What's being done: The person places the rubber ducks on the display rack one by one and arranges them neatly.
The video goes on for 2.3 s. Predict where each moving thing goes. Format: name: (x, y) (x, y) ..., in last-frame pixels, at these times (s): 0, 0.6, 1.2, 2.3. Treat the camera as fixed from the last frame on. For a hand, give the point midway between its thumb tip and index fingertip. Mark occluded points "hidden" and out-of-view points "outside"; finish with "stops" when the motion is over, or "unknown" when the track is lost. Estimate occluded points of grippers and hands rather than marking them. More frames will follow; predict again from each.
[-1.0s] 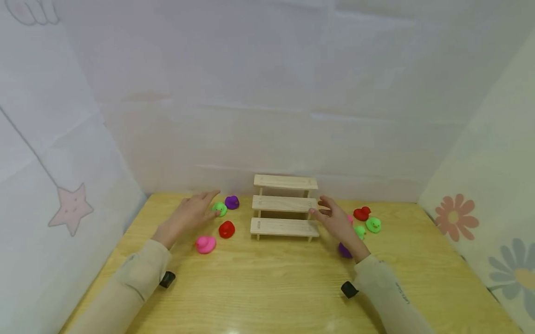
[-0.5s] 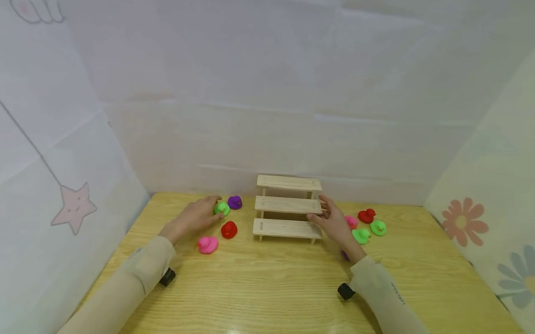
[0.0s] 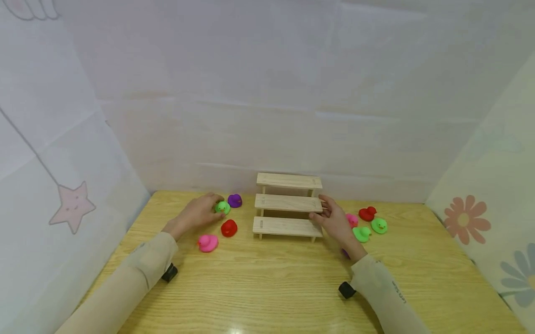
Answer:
green rubber duck: (222, 207) (222, 207) (224, 202) (262, 178)
left hand: (217, 208) (217, 207) (219, 203) (255, 179)

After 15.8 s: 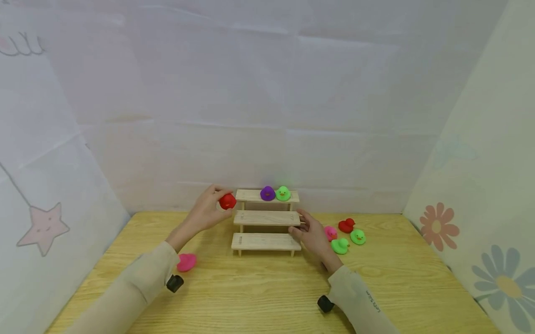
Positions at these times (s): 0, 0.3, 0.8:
red rubber duck: (227, 201) (237, 197) (247, 191)
left hand: (225, 201) (234, 198) (243, 192)

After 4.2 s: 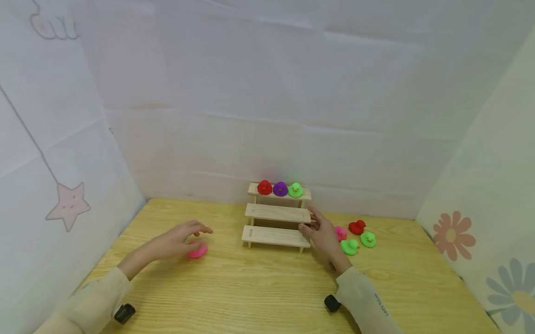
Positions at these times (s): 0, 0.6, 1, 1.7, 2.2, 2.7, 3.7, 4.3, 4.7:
pink rubber duck: (197, 251) (198, 249) (200, 248) (210, 241) (225, 230) (244, 212) (259, 207) stops
left hand: (201, 238) (194, 250) (198, 249) (208, 242) (223, 231) (241, 214) (255, 207) (256, 208) (250, 195)

